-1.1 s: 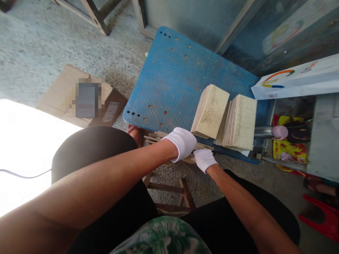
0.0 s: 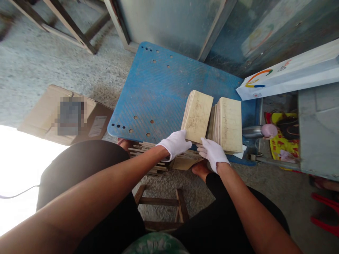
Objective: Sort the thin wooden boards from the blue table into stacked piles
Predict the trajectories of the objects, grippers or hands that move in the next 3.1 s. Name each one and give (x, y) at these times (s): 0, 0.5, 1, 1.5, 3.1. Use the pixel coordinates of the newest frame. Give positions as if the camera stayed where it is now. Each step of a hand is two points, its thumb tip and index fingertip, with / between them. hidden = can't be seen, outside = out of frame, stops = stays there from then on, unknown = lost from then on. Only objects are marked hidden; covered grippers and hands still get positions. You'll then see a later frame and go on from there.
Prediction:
thin speckled wooden board: (198, 117) (198, 117) (200, 117) (201, 117) (208, 118)
left hand: (191, 144)/(188, 139) (190, 141)/(188, 137) (188, 141)/(190, 134) (192, 130)/(191, 131) (201, 136)/(200, 141)
right hand: (202, 139)/(200, 141) (199, 140)/(197, 142) (201, 141)/(201, 139) (204, 133)/(203, 133) (208, 130)/(199, 129)

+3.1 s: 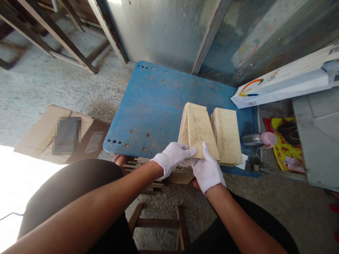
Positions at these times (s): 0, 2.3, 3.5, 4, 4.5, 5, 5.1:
thin speckled wooden board: (201, 132) (179, 184) stops
left hand: (197, 150)/(196, 156) (164, 178)/(166, 172) outside outside outside outside unknown
right hand: (204, 143)/(194, 142) (183, 180)/(186, 180) (229, 233)/(196, 183) (245, 246)/(210, 189) outside/(211, 201) outside/(170, 244) outside/(181, 241)

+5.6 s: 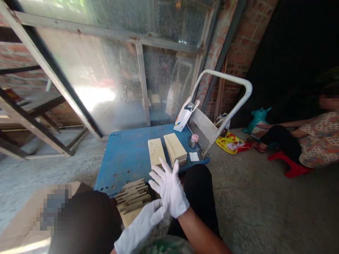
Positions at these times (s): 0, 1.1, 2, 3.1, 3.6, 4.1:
left hand: (167, 205)/(167, 214) (167, 209)/(166, 224) (170, 215)/(169, 220) (178, 224)/(176, 231) (174, 211)/(174, 225) (137, 176)/(147, 182)
right hand: (179, 163)/(161, 158) (173, 167)/(155, 164) (171, 169)/(164, 165) (177, 197)/(169, 181) (160, 179)/(159, 174) (134, 213)/(135, 203)

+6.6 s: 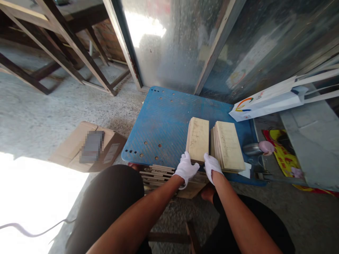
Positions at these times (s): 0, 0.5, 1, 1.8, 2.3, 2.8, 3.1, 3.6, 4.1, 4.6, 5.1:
thin pale wooden board: (199, 139) (200, 140) (203, 140) (205, 141) (210, 148) (237, 205) (212, 216) (190, 199) (192, 195) (194, 191) (194, 191)
right hand: (206, 153)/(202, 159) (208, 153)/(203, 159) (212, 152)/(209, 155) unknown

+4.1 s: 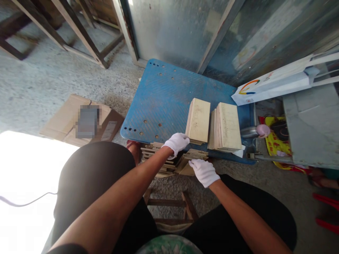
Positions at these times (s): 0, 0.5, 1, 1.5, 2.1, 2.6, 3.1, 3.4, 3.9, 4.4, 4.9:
thin pale wooden board: (200, 121) (200, 121) (200, 121) (202, 118) (205, 116) (206, 119) (221, 145) (227, 178) (190, 176) (185, 171) (189, 167)
left hand: (188, 141)/(190, 142) (191, 139)/(194, 132) (194, 138)/(191, 130) (194, 136)/(193, 128) (198, 126)/(198, 128) (206, 135)/(201, 140) (197, 133)/(195, 137) (195, 135)/(193, 140) (192, 139)/(190, 142) (191, 140)/(189, 144) (190, 139)/(191, 135)
right hand: (190, 164)/(192, 166) (206, 142)/(206, 144) (202, 139)/(201, 142) (206, 141)/(206, 140) (213, 131)/(208, 129) unknown

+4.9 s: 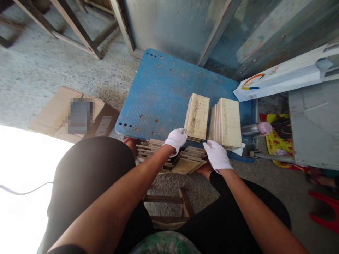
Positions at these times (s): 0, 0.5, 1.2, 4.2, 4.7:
thin dark-streaked wooden board: (198, 116) (198, 116) (201, 114) (187, 167) (187, 167)
left hand: (188, 136)/(190, 132) (189, 137)/(190, 134) (194, 126)/(194, 128) (185, 133)/(188, 131) (188, 132)/(189, 127)
right hand: (204, 143)/(205, 143) (201, 136)/(202, 142) (208, 132)/(208, 132) (200, 148)/(200, 146) (202, 138)/(202, 138)

